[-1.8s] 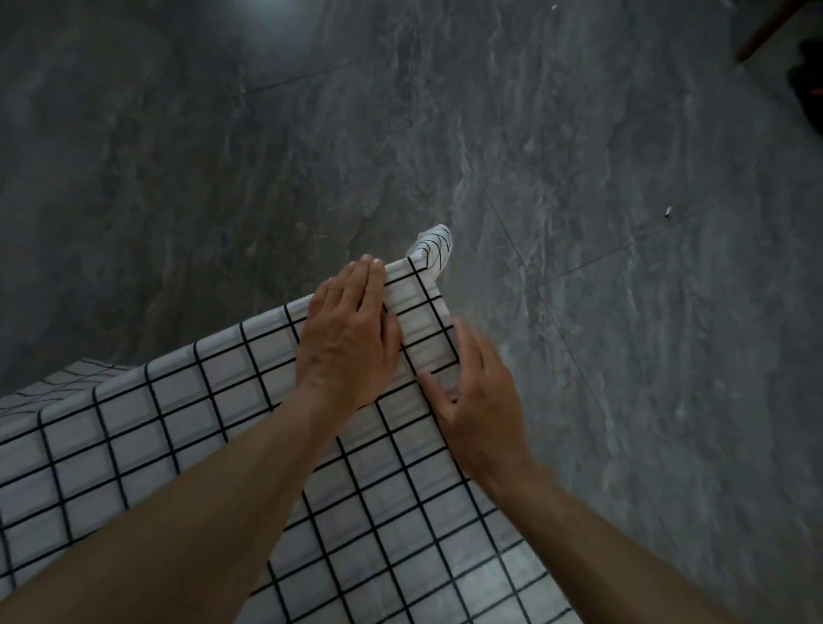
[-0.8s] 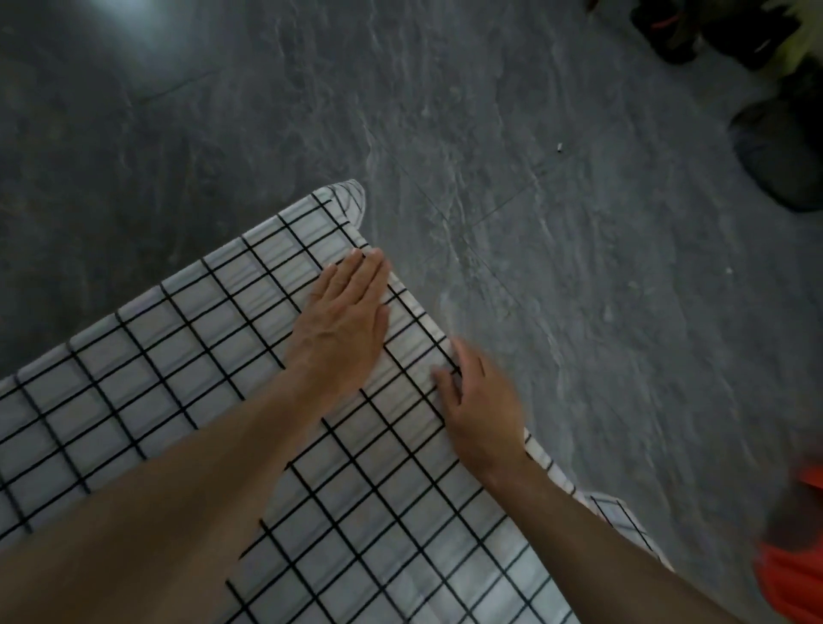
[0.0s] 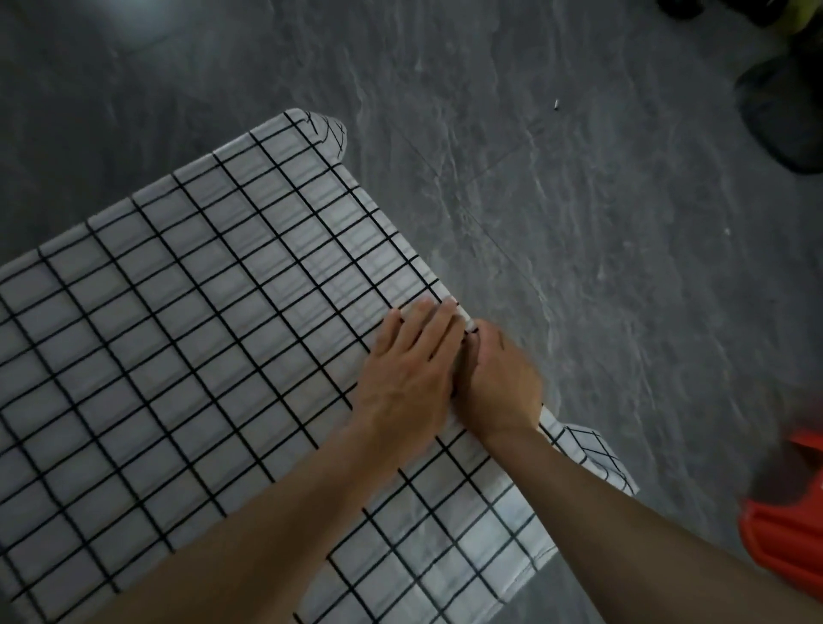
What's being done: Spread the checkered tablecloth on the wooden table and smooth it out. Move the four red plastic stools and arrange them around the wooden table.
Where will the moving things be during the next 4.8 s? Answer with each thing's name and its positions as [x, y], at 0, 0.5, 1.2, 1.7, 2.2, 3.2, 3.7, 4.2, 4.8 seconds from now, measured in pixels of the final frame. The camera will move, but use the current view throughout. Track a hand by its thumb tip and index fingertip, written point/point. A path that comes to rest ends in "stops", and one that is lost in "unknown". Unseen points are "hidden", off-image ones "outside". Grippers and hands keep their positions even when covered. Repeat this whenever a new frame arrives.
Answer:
left hand: [446, 376]/[454, 316] [449, 361]/[451, 313] [474, 471]/[459, 418] [274, 544]/[227, 469] unknown
right hand: [472, 333]/[467, 343] [520, 392]/[511, 392] [547, 441]/[548, 415] [471, 518]/[483, 427] unknown

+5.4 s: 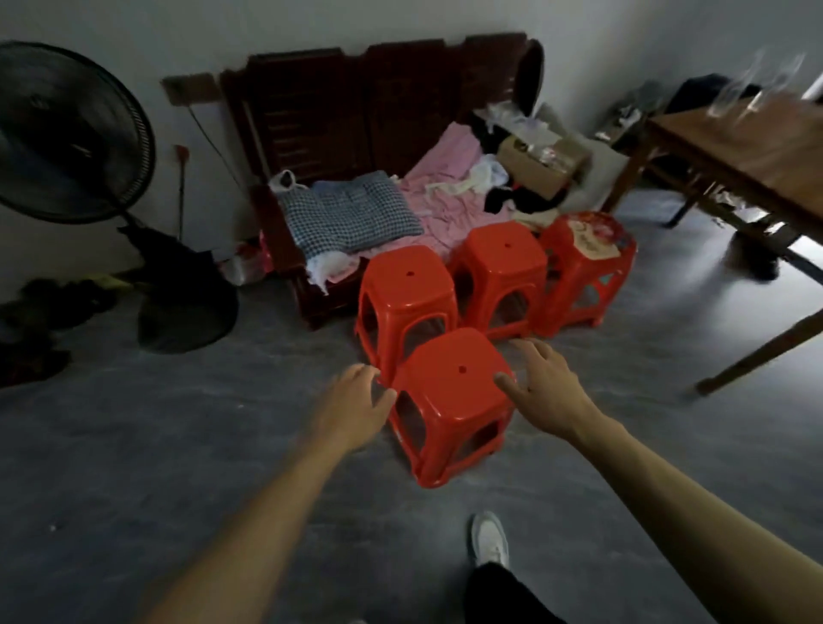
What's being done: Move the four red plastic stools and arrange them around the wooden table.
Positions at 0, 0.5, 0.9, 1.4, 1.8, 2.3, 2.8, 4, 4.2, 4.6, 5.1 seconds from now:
red plastic stool: [458, 383] [458, 383] [458, 383] [462, 379] [460, 371] [458, 349] [480, 364] outside outside outside outside
left hand: [392, 391]/[375, 373] [464, 336]/[445, 326] [459, 358]/[441, 348] [449, 380]/[424, 356] [450, 369]/[416, 349] [447, 346]/[402, 324] [469, 372]/[395, 349] outside outside outside outside
right hand: [497, 372]/[514, 341] [518, 323]/[521, 304] [502, 334]/[504, 319] [471, 368]/[480, 337] [467, 359]/[480, 326] [467, 338]/[482, 293] [501, 353]/[492, 280] outside outside outside outside

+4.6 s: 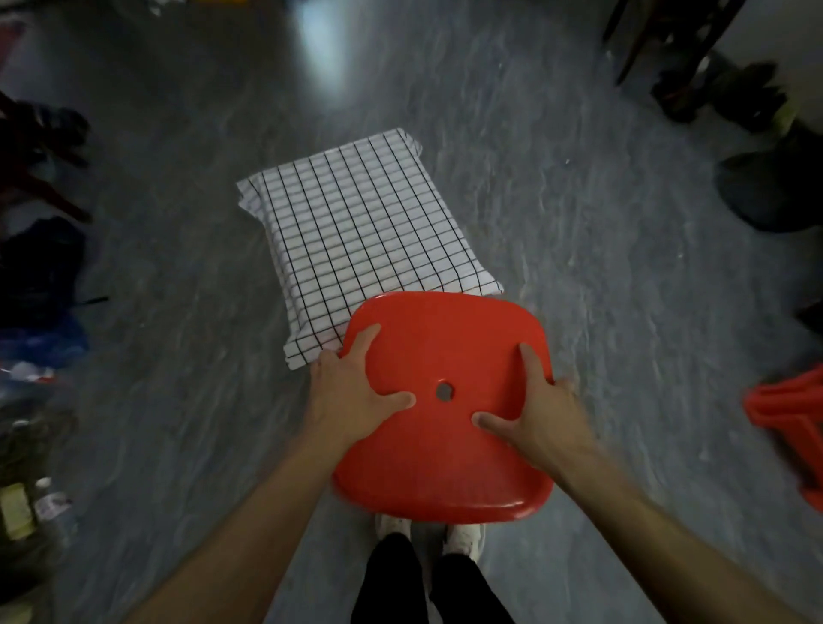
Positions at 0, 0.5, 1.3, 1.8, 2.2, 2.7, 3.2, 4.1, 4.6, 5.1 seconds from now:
red plastic stool: [445, 401] [427, 402] [425, 390] [426, 376] stops
left hand: [419, 396]/[374, 321] [407, 394]/[384, 342] [404, 372]/[392, 337] [397, 332]/[382, 297] [382, 306]/[369, 276] [557, 331]/[535, 257] outside outside outside outside
right hand: [469, 416]/[527, 341] [443, 410]/[484, 366] [443, 401]/[475, 363] [416, 352]/[444, 315] [412, 349]/[445, 295] [578, 366]/[628, 314] outside outside outside outside

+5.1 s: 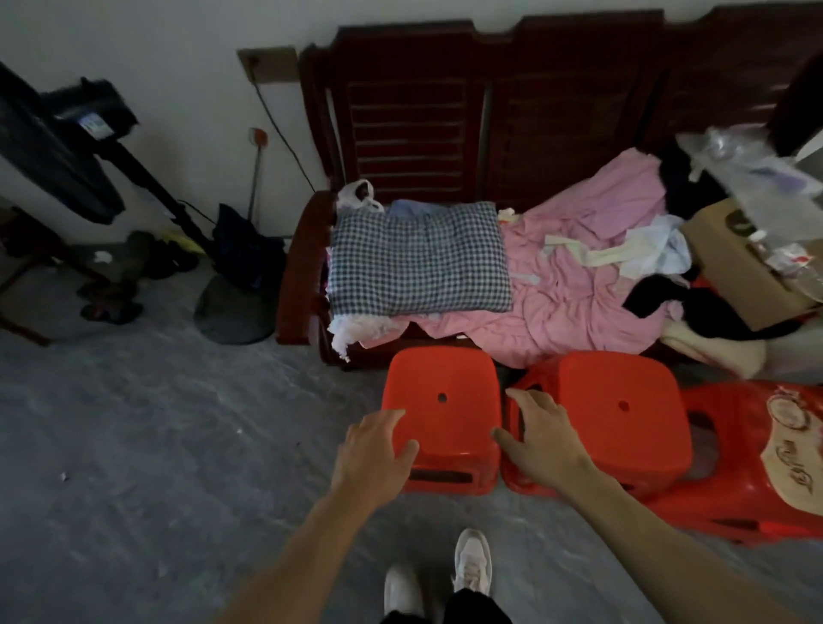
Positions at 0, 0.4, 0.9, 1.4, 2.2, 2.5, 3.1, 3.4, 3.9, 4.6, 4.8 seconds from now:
red plastic stool: [441, 407] [441, 407] [446, 418] [448, 417] [395, 435] [318, 502] outside outside outside outside outside
left hand: [415, 437]/[402, 405] [423, 396]/[415, 367] [424, 405]/[407, 364] [424, 407]/[402, 365] [368, 501]/[271, 424] outside outside outside outside outside outside
right hand: [492, 428]/[509, 387] [465, 397]/[482, 370] [456, 407]/[478, 368] [454, 407]/[477, 366] [414, 447]/[421, 335] [293, 591]/[292, 417] outside outside outside outside outside

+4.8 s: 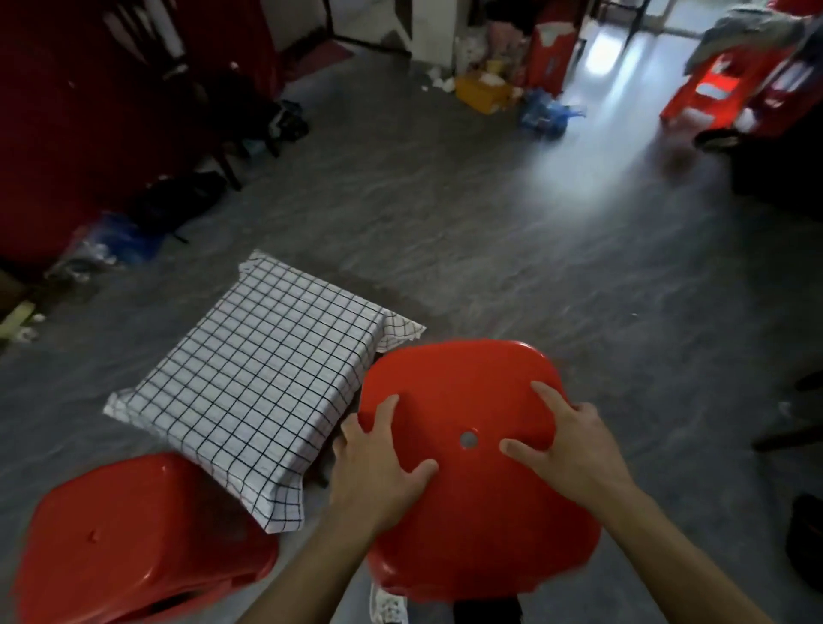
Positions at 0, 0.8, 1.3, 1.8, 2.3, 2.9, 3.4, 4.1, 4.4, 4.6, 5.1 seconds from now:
red plastic stool: [471, 457] [433, 451] [424, 449] [412, 450] stops
left hand: [440, 460]/[394, 388] [393, 438]/[365, 411] [383, 433]/[363, 407] [376, 418]/[355, 399] [297, 406]/[275, 395] [250, 554]/[210, 554] outside unknown
right hand: [499, 442]/[536, 377] [435, 424]/[445, 379] [425, 423]/[438, 384] [419, 410]/[431, 374] [331, 407]/[343, 361] [292, 502]/[268, 442] outside unknown

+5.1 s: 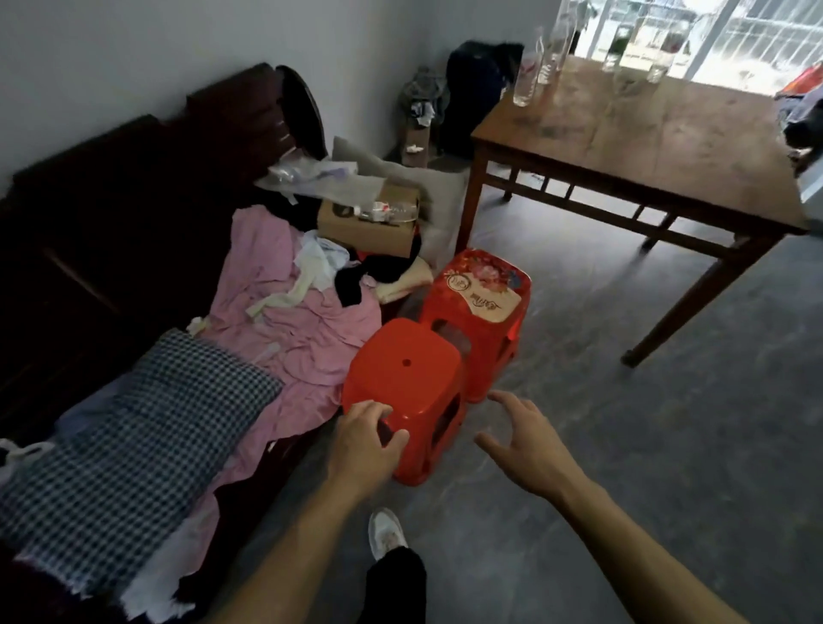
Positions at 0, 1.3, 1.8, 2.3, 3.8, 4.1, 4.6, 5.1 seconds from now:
red plastic stool: [406, 376] [414, 383] [413, 392] [364, 453] hidden hidden hidden hidden
left hand: [405, 432]/[393, 411] [389, 368]/[374, 339] [380, 380]/[356, 352] [346, 476]/[275, 462] unknown
right hand: [475, 434]/[489, 392] [407, 376]/[436, 350] [407, 388]/[433, 346] [387, 453]/[379, 374] unknown

